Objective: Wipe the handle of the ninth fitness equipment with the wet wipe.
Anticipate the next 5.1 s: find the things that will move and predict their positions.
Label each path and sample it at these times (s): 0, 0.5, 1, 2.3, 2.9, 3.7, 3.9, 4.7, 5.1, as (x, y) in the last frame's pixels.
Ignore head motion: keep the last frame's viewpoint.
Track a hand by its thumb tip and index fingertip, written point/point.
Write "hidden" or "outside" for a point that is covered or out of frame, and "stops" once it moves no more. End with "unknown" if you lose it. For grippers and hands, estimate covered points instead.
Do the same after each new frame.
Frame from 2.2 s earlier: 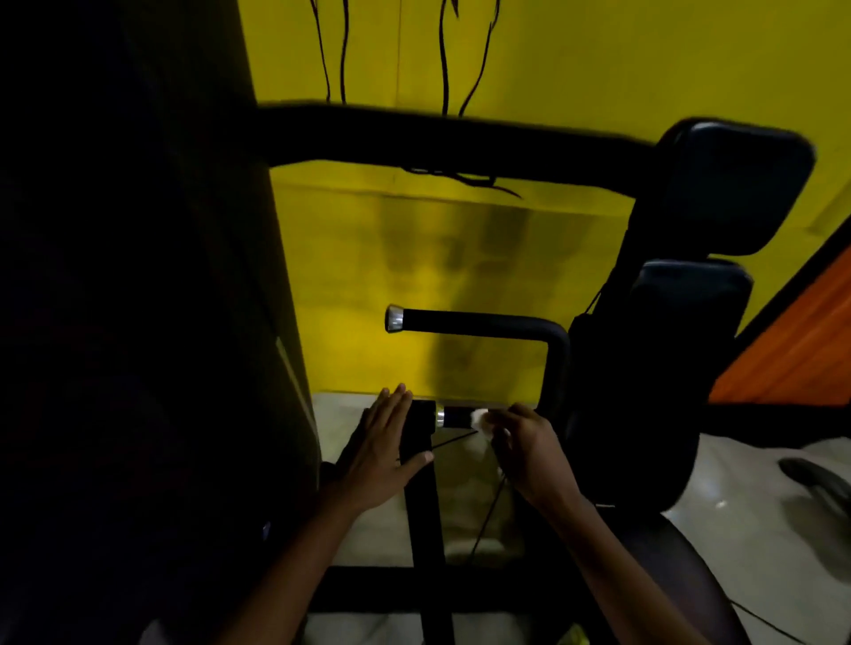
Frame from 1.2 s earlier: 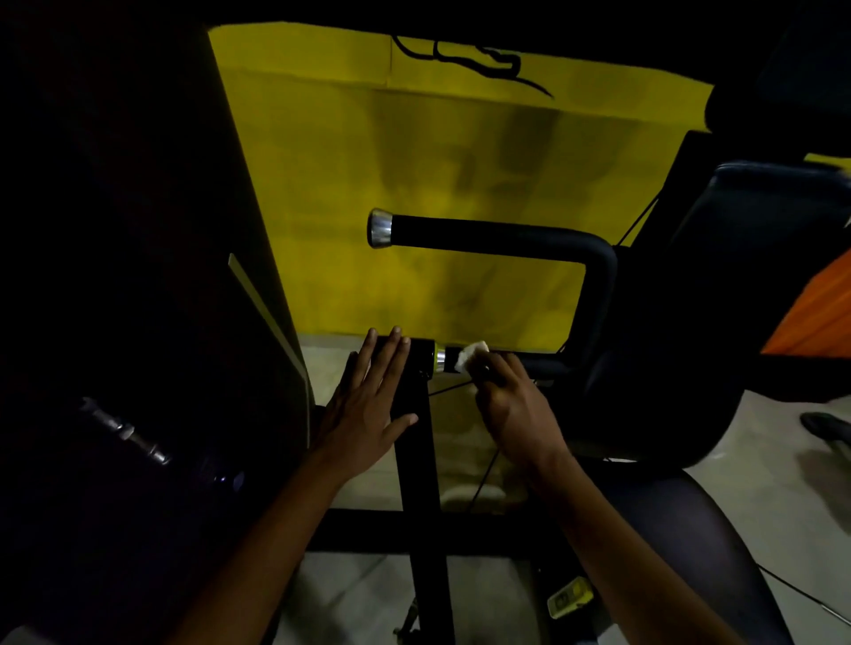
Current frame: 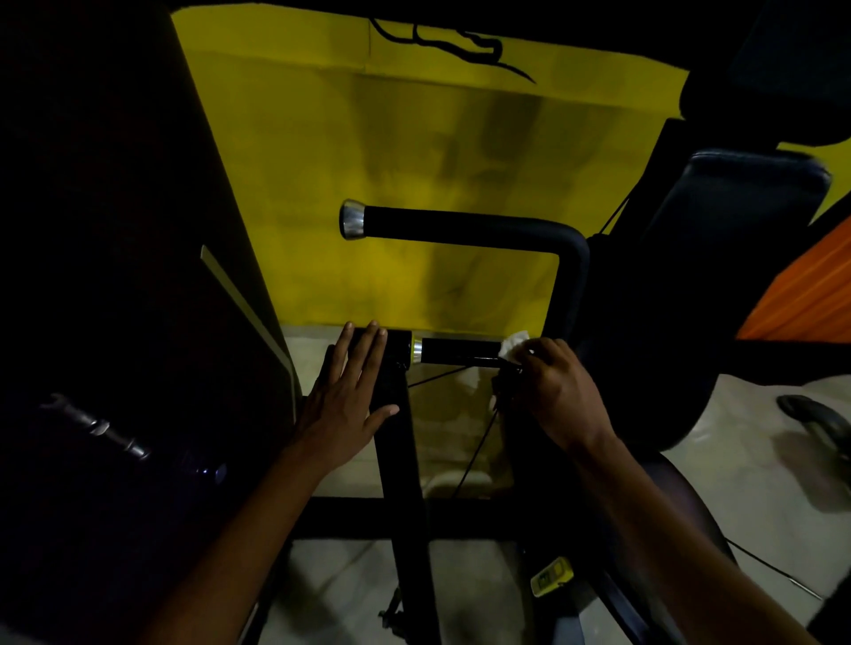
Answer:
white wet wipe: (513, 348) (437, 336) (428, 359) (489, 357) (440, 358) (545, 331) (545, 345) (569, 309) (573, 284)
left hand: (399, 404)/(377, 331) (399, 403)/(378, 330) (398, 405)/(379, 330) (399, 396)/(377, 332) (400, 394)/(379, 330) (414, 395)/(406, 322) (417, 389)/(408, 322) (413, 388)/(397, 322) (413, 389)/(397, 323)
right hand: (514, 384)/(512, 357) (436, 369)/(431, 345) (440, 393)/(436, 375) (496, 388)/(492, 364) (452, 380)/(445, 360) (541, 366)/(548, 331) (550, 367)/(558, 340) (572, 320)/(576, 300) (575, 301)/(578, 281)

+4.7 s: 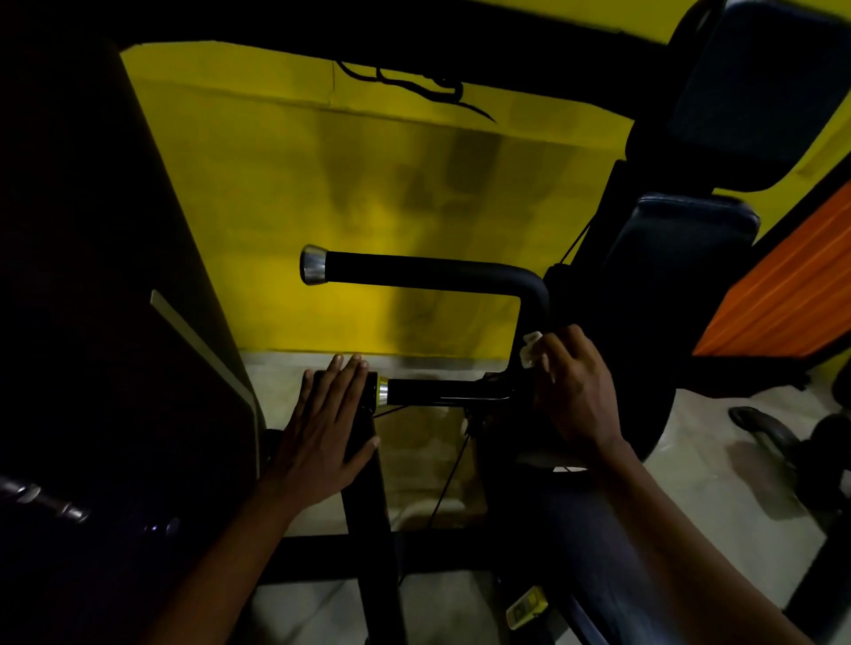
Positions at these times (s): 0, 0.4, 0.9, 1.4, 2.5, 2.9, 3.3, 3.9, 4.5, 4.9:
white wet wipe: (531, 348) (533, 324) (530, 307) (512, 395) (546, 334) (549, 315) (551, 305) (549, 300) (490, 275) (467, 273)
right hand: (534, 359)/(537, 339) (536, 341)/(539, 322) (535, 321)/(536, 301) (514, 409)/(517, 394) (545, 349)/(539, 334) (551, 325)/(547, 307) (550, 315)/(548, 296) (549, 310)/(550, 295) (496, 278)/(501, 275) (479, 279)/(476, 272)

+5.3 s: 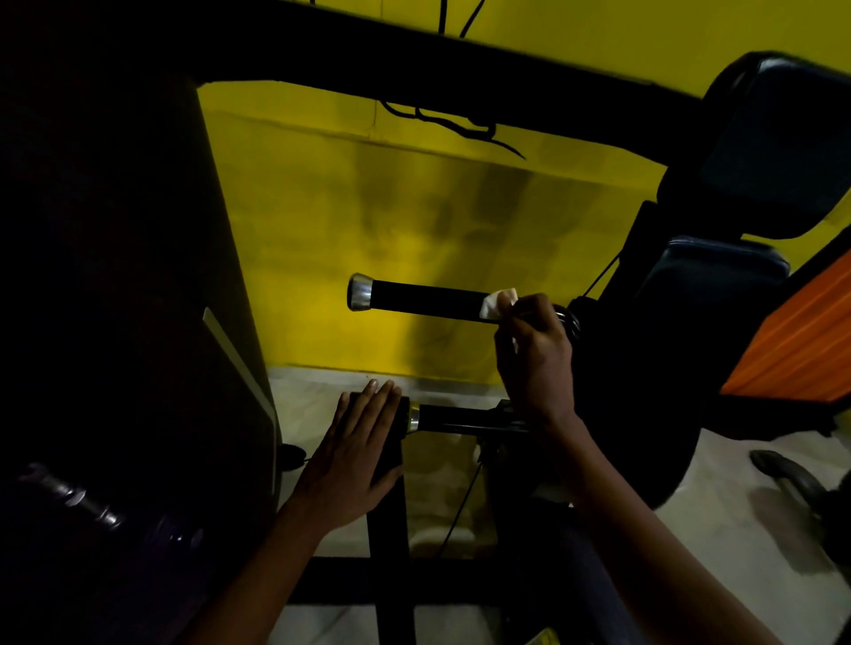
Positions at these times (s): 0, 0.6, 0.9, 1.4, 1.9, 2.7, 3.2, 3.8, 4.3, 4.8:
white wet wipe: (495, 305) (447, 303) (401, 299) (388, 295) (396, 296) (555, 309) (516, 301) (466, 295) (426, 291) (471, 295)
left hand: (404, 464)/(394, 392) (388, 472)/(387, 392) (388, 466)/(387, 391) (387, 464)/(386, 393) (386, 464)/(385, 392) (394, 467)/(387, 392) (393, 469)/(386, 393) (395, 469)/(386, 395) (393, 460)/(382, 392) (392, 469)/(387, 392)
right hand: (502, 321)/(498, 307) (459, 317)/(450, 299) (420, 315)/(409, 299) (404, 304)/(395, 298) (414, 304)/(410, 298) (561, 320)/(551, 304) (538, 311)/(517, 302) (505, 297)/(505, 309) (433, 293)/(434, 306) (406, 294)/(399, 303)

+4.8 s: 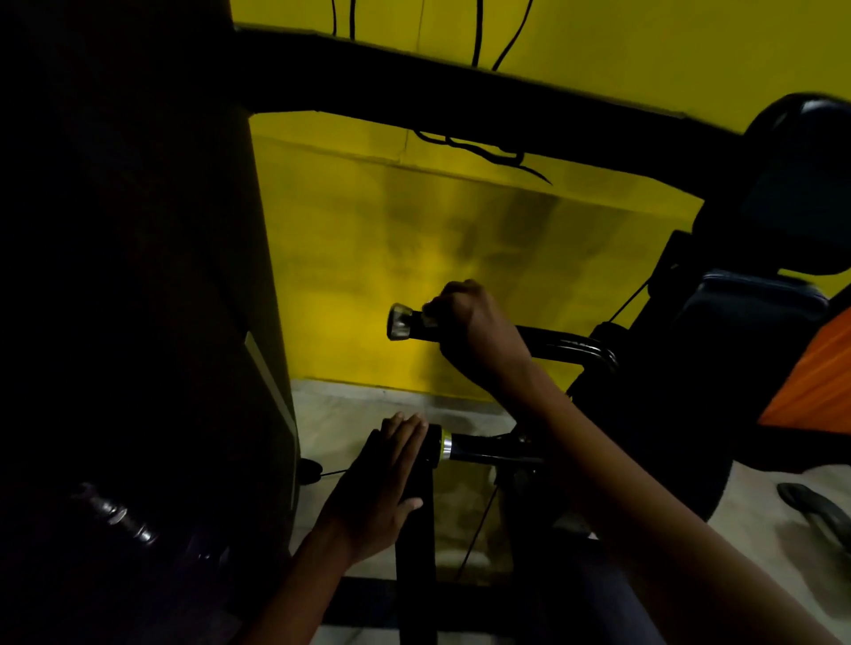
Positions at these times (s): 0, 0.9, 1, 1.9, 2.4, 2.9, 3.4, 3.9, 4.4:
white wet wipe: (509, 328) (583, 335) (596, 337) (547, 330) (527, 323) (492, 318) hidden hidden hidden
right hand: (445, 326)/(438, 334) (596, 343)/(581, 335) (605, 348)/(595, 345) (562, 327)/(551, 323) (532, 321)/(531, 324) (499, 294)/(488, 289) (447, 309)/(443, 306) (529, 327)/(540, 337) (607, 352)/(605, 355)

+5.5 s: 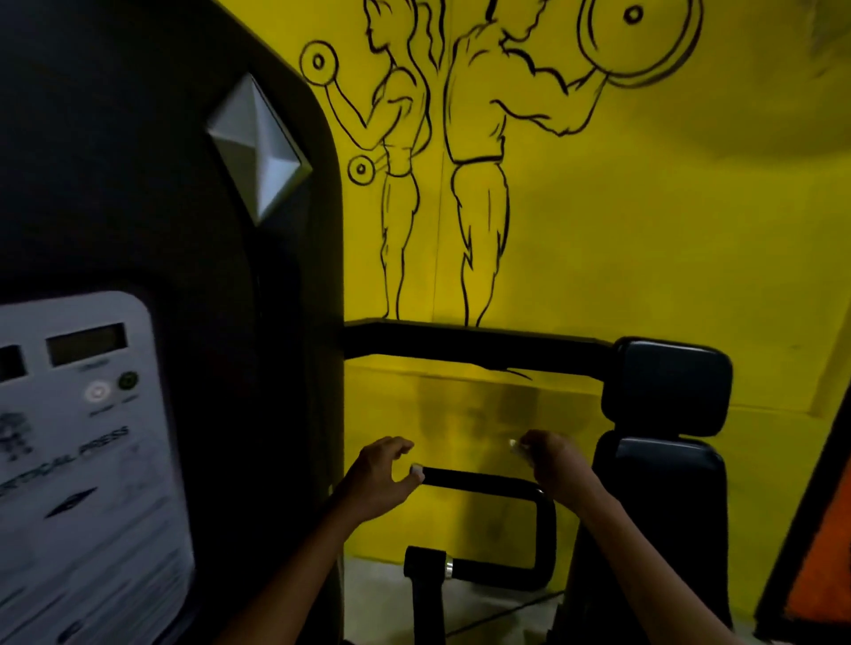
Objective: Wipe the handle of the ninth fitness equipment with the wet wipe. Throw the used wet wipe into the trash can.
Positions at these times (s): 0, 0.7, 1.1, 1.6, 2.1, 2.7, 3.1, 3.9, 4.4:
white wet wipe: (516, 444) (486, 600) outside outside hidden hidden hidden hidden hidden
left hand: (427, 472)/(411, 446) outside/(318, 577) outside unknown
right hand: (538, 456)/(521, 445) (492, 605)/(491, 606) outside outside unknown

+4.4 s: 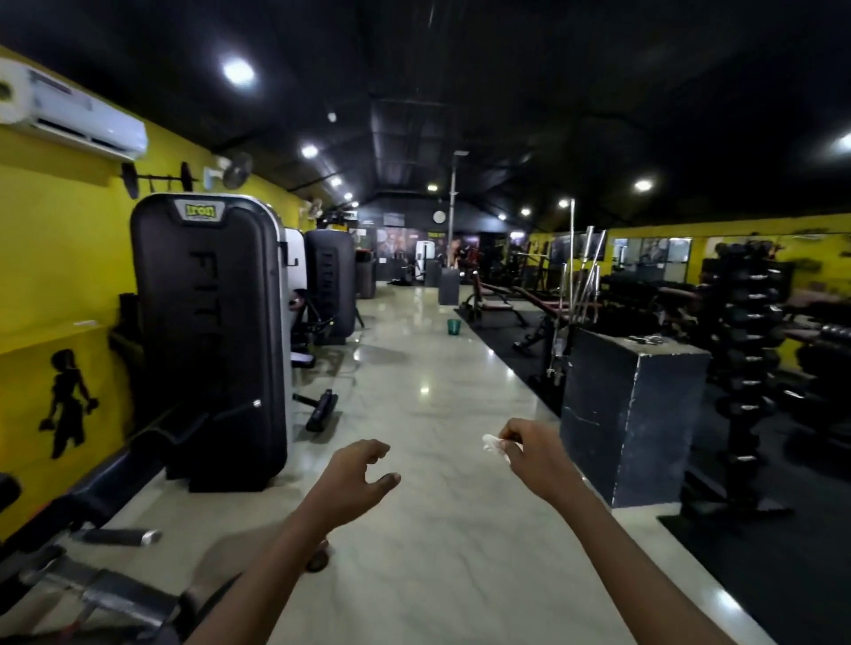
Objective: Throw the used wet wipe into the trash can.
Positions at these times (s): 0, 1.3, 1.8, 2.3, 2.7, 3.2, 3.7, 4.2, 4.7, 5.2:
white wet wipe: (495, 446) (467, 317) (461, 310) (459, 295) (459, 290) (459, 284) (454, 280) stops
left hand: (403, 468)/(391, 446) (435, 321)/(431, 316) (437, 310)/(433, 307) (438, 298)/(435, 296) (440, 291)/(437, 289) (440, 285)/(437, 284) (437, 281)/(435, 280) stops
right hand: (504, 438)/(502, 444) (473, 316)/(472, 314) (464, 309)/(464, 308) (462, 295)/(461, 295) (461, 289)/(461, 290) (461, 283)/(460, 283) (456, 280)/(456, 280) stops

